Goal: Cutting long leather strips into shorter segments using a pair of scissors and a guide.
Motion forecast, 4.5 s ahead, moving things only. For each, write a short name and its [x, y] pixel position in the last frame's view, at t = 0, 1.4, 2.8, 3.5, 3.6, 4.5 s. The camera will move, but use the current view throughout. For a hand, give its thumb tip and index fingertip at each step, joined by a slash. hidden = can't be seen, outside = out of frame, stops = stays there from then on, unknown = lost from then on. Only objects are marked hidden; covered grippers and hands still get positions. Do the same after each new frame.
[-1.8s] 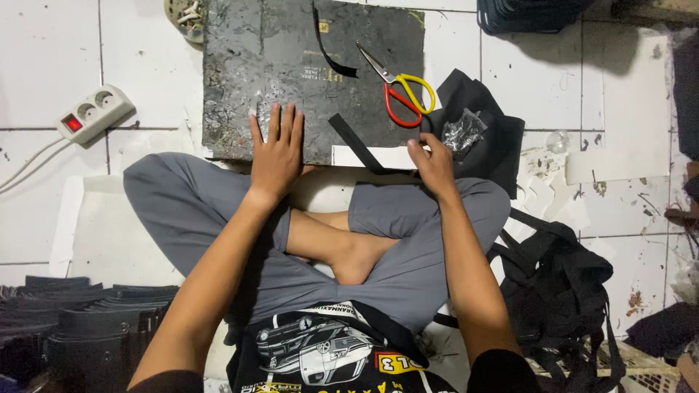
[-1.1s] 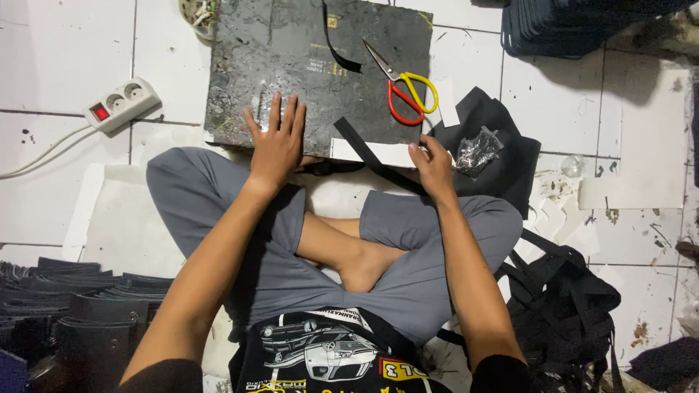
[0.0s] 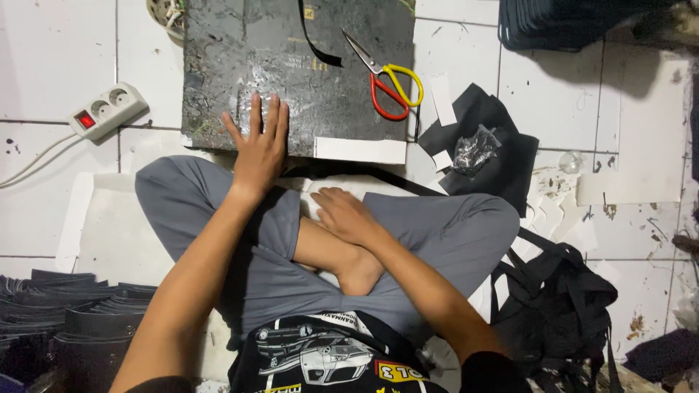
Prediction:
long black strip: [388, 179] [388, 179] [388, 179] [388, 179] [388, 179] [418, 184]
left hand: [277, 136]/[282, 104] [272, 141]/[266, 106] [271, 139]/[268, 108] [279, 146]/[277, 117] [290, 156]/[292, 131] [345, 195]/[352, 172]
right hand: [320, 212]/[316, 194] [308, 149]/[311, 135] [309, 161]/[311, 147] [319, 182]/[332, 170] [334, 190]/[341, 172] [362, 198]/[362, 191]

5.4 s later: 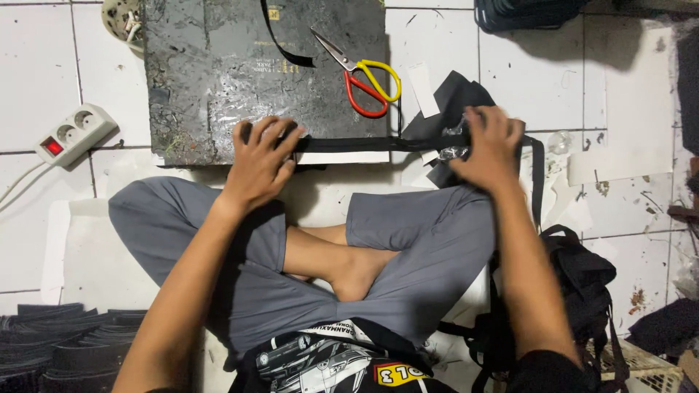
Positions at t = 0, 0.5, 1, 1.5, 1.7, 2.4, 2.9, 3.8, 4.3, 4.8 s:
long black strip: [382, 144] [368, 148] [373, 148] stops
left hand: [293, 162]/[300, 127] [342, 188]/[330, 148] [352, 196]/[341, 153] [355, 197]/[343, 155] [355, 197]/[344, 155] [357, 194]/[343, 152] [357, 194]/[342, 152] [358, 195]/[350, 150] [357, 194]/[351, 150] [361, 195]/[360, 151]
right hand: [454, 161]/[469, 111] [395, 139]/[397, 136] [407, 137]/[410, 133] [412, 136]/[414, 133] [412, 136]/[414, 133] [413, 138]/[416, 135] [414, 139]/[417, 135] [412, 140]/[414, 136] [411, 140]/[413, 137] [369, 110]/[370, 87]

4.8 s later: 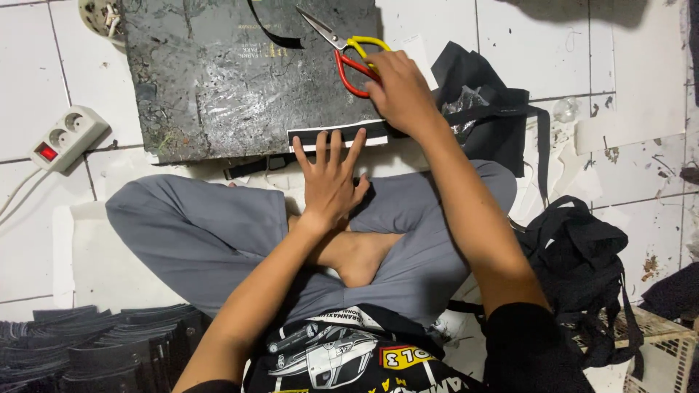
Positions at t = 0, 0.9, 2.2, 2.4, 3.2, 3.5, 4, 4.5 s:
scissors with red and yellow handles: [345, 49] [345, 53] [392, 194] [394, 187] [391, 180] [391, 180] [382, 192] [367, 180]
long black strip: [377, 130] [380, 130] [422, 132] [422, 130] [417, 126] [424, 123] [431, 108] [414, 104]
left hand: [366, 176]/[362, 130] [363, 177]/[365, 131] [364, 176]/[365, 128] [364, 177]/[365, 131] [364, 174]/[366, 129] [363, 172]/[366, 127] [356, 139]/[352, 141] [340, 132]/[338, 130]
right hand: [369, 86]/[369, 61] [388, 127]/[390, 113] [383, 188]/[384, 205] [378, 179]/[379, 189] [376, 173]/[378, 182] [377, 173]/[380, 188] [367, 193]/[369, 191] [350, 180]/[352, 181]

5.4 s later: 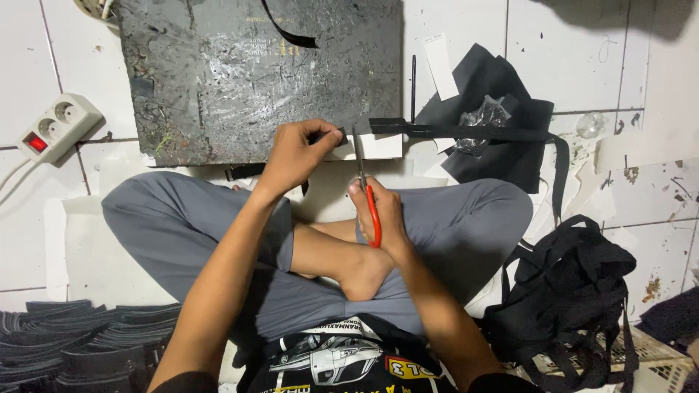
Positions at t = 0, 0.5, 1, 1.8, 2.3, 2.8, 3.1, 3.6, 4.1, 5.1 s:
scissors with red and yellow handles: [366, 191] [399, 191] [336, 87] [337, 79] stops
long black strip: [448, 132] [448, 132] [448, 132] [489, 132] [436, 174] [365, 150] [366, 148] [380, 153] [374, 153] [395, 152]
short black strip segment: [328, 138] [246, 22] [258, 42] stops
left hand: [337, 134]/[335, 133] [342, 89]/[342, 63] [327, 141]/[328, 137] [315, 144]/[320, 137] [346, 147]/[341, 142] [304, 146]/[303, 141] [328, 168]/[320, 134] [388, 190]/[384, 143] [389, 190]/[387, 144] [389, 190]/[392, 144]
right hand: [352, 186]/[353, 194] [382, 190]/[380, 186] [356, 97]/[338, 69] [403, 121]/[405, 109] [359, 148]/[360, 139] [402, 137]/[405, 131] [399, 140]/[403, 129] [405, 142]/[409, 129] [408, 142]/[412, 129] [415, 137]/[418, 124]

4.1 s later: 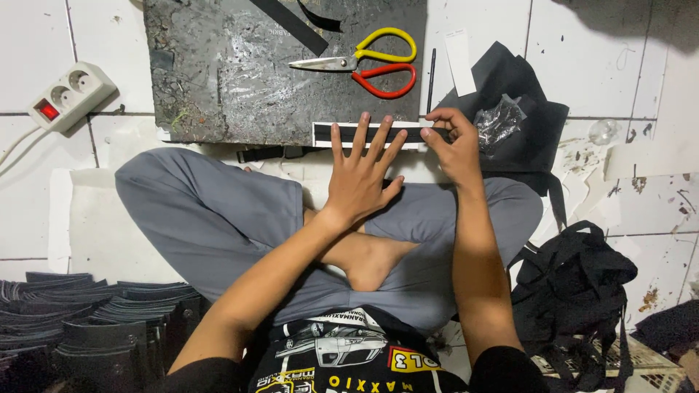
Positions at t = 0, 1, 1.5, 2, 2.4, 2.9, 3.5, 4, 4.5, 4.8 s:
scissors with red and yellow handles: [358, 64] [358, 64] [358, 64] [358, 64] [358, 64] [357, 63] [434, 201] [418, 189] stops
long black strip: [399, 134] [414, 133] [418, 134] [417, 135] [421, 135] [416, 136] [430, 141] stops
right hand: [423, 132]/[428, 119] [430, 128]/[434, 115] [430, 129]/[435, 115] [428, 128]/[432, 115] [429, 127]/[432, 114] [383, 75]/[375, 42] [423, 197]/[421, 197] [404, 181]/[405, 186] [401, 176]/[405, 181] [401, 176]/[405, 182]

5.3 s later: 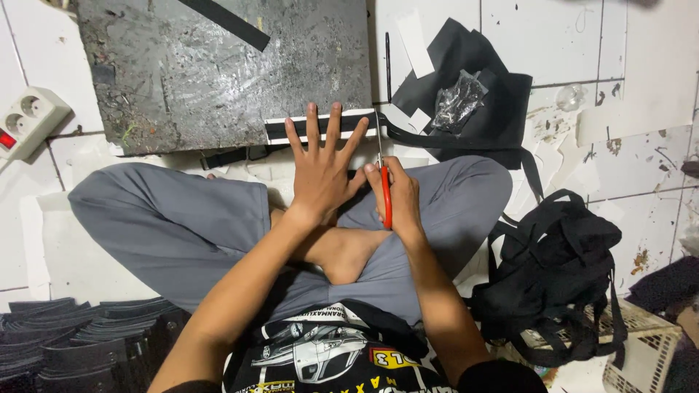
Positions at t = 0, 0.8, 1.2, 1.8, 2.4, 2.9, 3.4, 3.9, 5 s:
scissors with red and yellow handles: [383, 175] [337, 165] [330, 158] [325, 161] [358, 156] [321, 56] [308, 43] stops
long black strip: [389, 131] [370, 118] [366, 111] [384, 115] [387, 120] [346, 111] [322, 115] [341, 130] [355, 131]
short black strip segment: hidden hidden hidden [222, 140] [231, 104] stops
left hand: [369, 166]/[366, 118] [304, 109]/[303, 110] [300, 106]/[299, 107] [294, 105]/[293, 105] [328, 105]/[325, 81] [299, 110]/[298, 102] [293, 115]/[292, 103] [274, 138]/[273, 114] [339, 182]/[325, 135]
right hand: [368, 167]/[373, 171] [319, 166]/[327, 164] [310, 157]/[318, 159] [306, 154]/[317, 161] [335, 153]/[340, 150] [331, 70]/[317, 33] [331, 112]/[324, 97] [369, 122]/[376, 114] [379, 123]/[386, 117]

